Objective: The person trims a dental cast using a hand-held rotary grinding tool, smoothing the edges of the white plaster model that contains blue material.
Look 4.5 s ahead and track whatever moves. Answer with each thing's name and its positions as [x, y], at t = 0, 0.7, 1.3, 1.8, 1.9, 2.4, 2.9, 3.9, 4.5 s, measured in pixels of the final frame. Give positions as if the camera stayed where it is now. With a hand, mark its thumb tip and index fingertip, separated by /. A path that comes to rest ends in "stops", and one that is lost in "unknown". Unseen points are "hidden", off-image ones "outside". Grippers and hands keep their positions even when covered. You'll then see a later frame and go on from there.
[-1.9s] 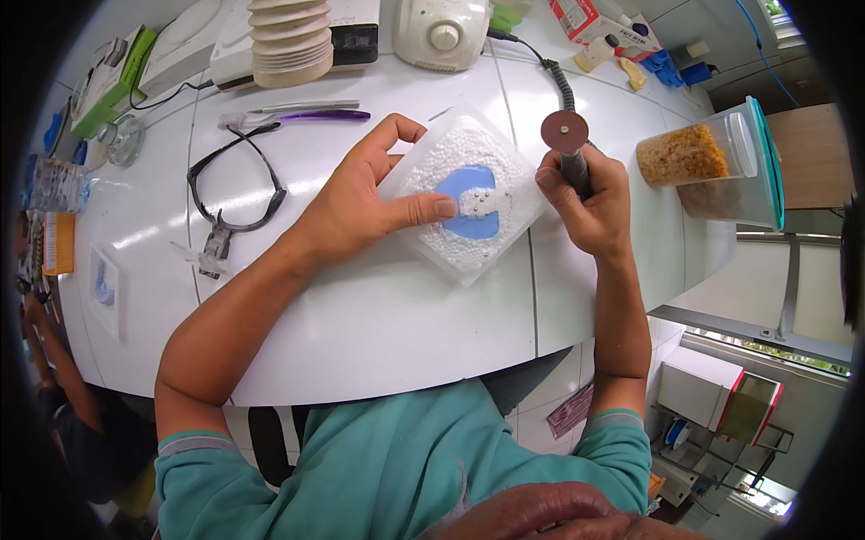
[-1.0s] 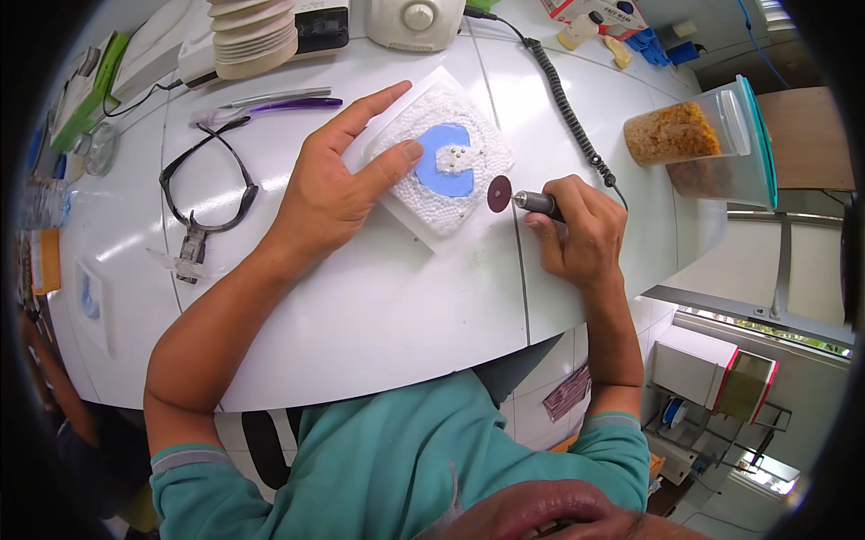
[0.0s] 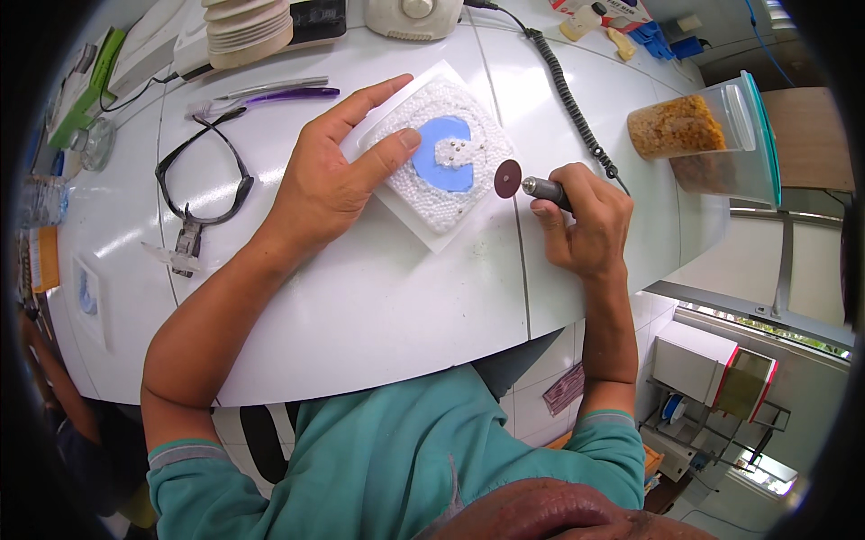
white dental cast with blue arch: [439, 154] [439, 156] [442, 160] [440, 161] [440, 162] [439, 159] [439, 158] [433, 133] [430, 134]
rotary grinding tool with red disc: [546, 190] [538, 190] [538, 192] [537, 192] [537, 192] [541, 191] [538, 195] [547, 181] [532, 177]
left hand: [419, 136]/[417, 88] [424, 138]/[419, 89] [426, 143]/[424, 90] [426, 144]/[424, 91] [426, 145]/[424, 91] [423, 134]/[418, 92] [421, 134]/[420, 93] [430, 157]/[395, 50] [429, 154]/[410, 57]

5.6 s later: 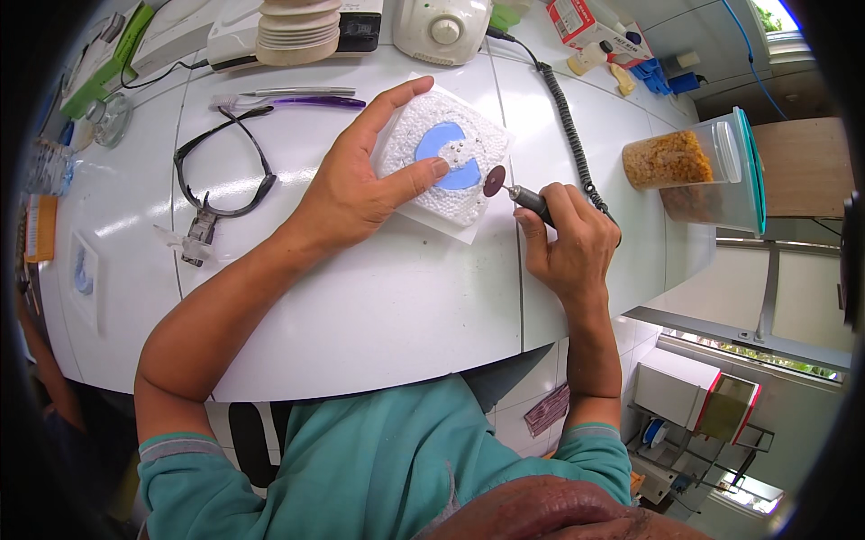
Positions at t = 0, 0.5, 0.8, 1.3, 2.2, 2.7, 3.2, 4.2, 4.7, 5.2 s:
rotary grinding tool with red disc: [531, 201] [536, 200] [548, 194] [547, 192] stops
right hand: [512, 206]/[545, 213] [514, 204]/[547, 211] [527, 198]/[558, 210] stops

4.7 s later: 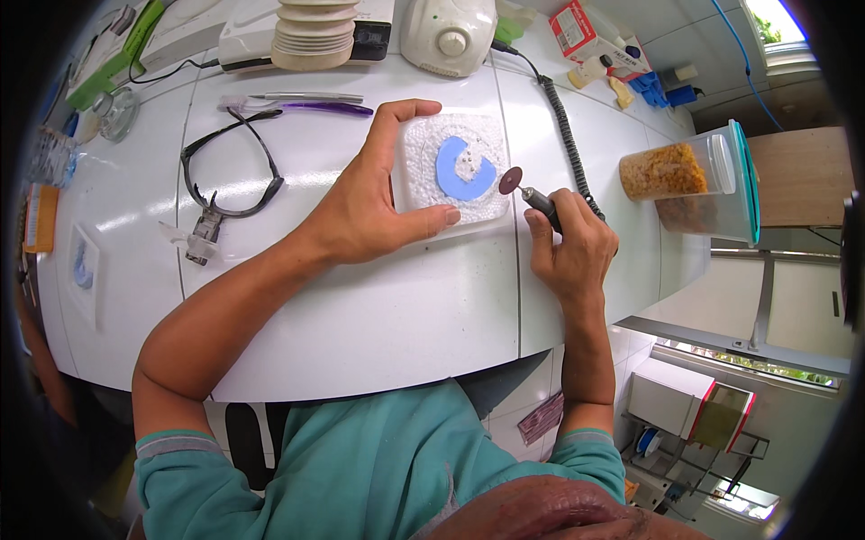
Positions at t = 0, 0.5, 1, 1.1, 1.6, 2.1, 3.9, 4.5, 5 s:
rotary grinding tool with red disc: [541, 202] [540, 203] [540, 202] [542, 199] [545, 195] [539, 195] [538, 198] [558, 194] [542, 198]
right hand: [525, 206]/[551, 219] [524, 207]/[552, 220] [524, 207]/[551, 218] [525, 206]/[552, 216] [530, 198]/[555, 213] [523, 199]/[551, 215] [522, 203]/[550, 217] [542, 196]/[564, 210] [524, 201]/[552, 215]

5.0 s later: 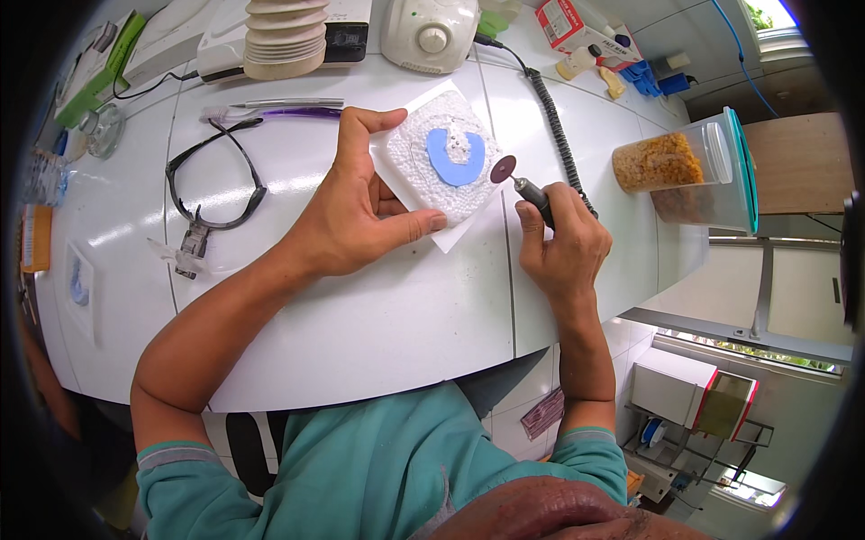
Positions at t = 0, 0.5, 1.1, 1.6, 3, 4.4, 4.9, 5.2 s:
white dental cast with blue arch: [441, 162] [442, 164] hidden hidden [440, 140] [437, 148] stops

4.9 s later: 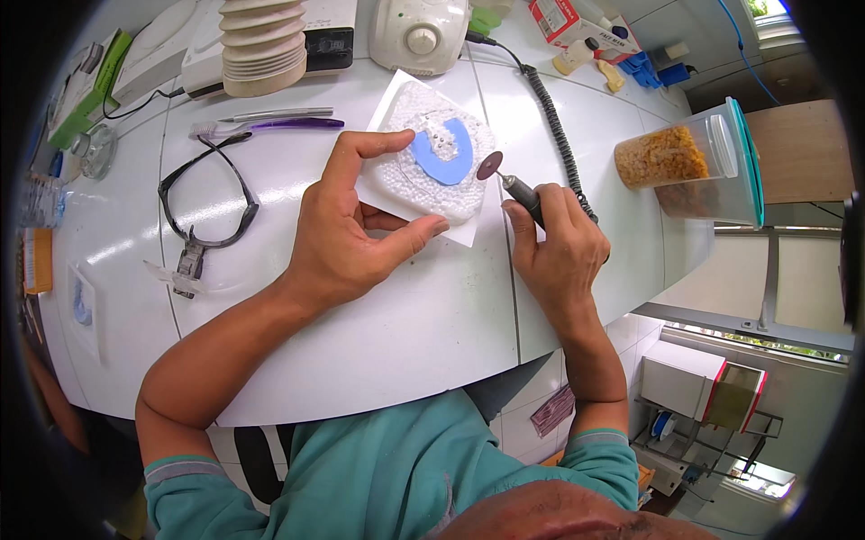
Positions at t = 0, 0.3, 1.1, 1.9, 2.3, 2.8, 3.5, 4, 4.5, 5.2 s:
rotary grinding tool with red disc: [522, 192] [532, 190] [565, 213] [530, 204] [528, 205] [527, 204] [536, 202] [529, 203] [522, 204] [544, 201]
left hand: [433, 226]/[407, 136] [435, 224]/[408, 136] [420, 195]/[396, 122] [419, 197]/[414, 148] [419, 198]/[412, 150] [416, 202]/[412, 132] [415, 197]/[411, 131] stops
right hand: [501, 201]/[537, 212] [506, 200]/[541, 205] [551, 210]/[567, 206] [510, 210]/[541, 215] [510, 208]/[541, 215] [508, 208]/[539, 215] [516, 204]/[547, 215] unknown

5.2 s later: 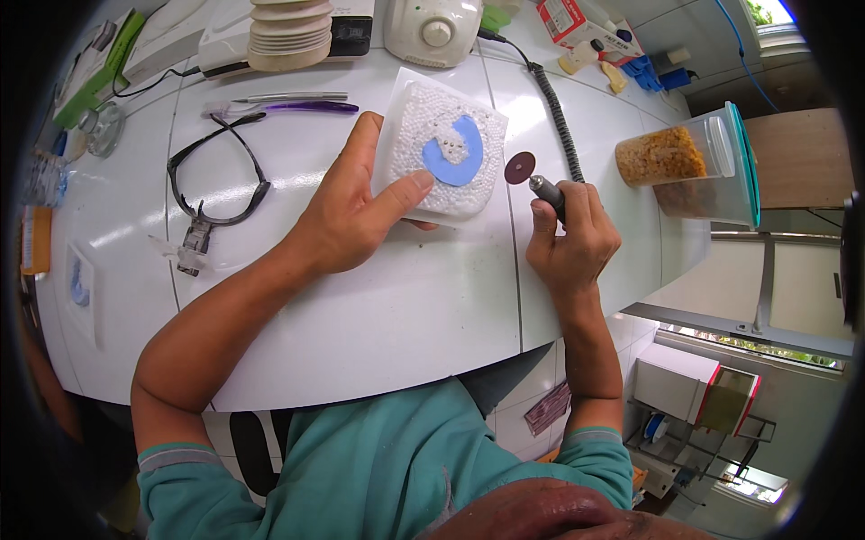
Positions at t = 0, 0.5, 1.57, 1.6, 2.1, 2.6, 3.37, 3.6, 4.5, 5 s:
white dental cast with blue arch: [442, 148] [437, 144] [422, 140] [421, 142] [433, 150] stops
rotary grinding tool with red disc: [547, 192] [527, 194] [558, 188] [554, 188] [539, 197] [533, 198] [534, 197] [527, 201] stops
left hand: [427, 179]/[421, 119] [430, 175]/[422, 114] [429, 183]/[424, 115] [428, 178]/[425, 120] [420, 184]/[428, 133] [417, 190]/[429, 142] stops
right hand: [522, 192]/[551, 200] [508, 197]/[541, 206] [540, 188]/[552, 179] [537, 189]/[549, 181] [522, 198]/[544, 201] [516, 201]/[537, 204] [518, 200]/[538, 203] [511, 203]/[534, 205] stops

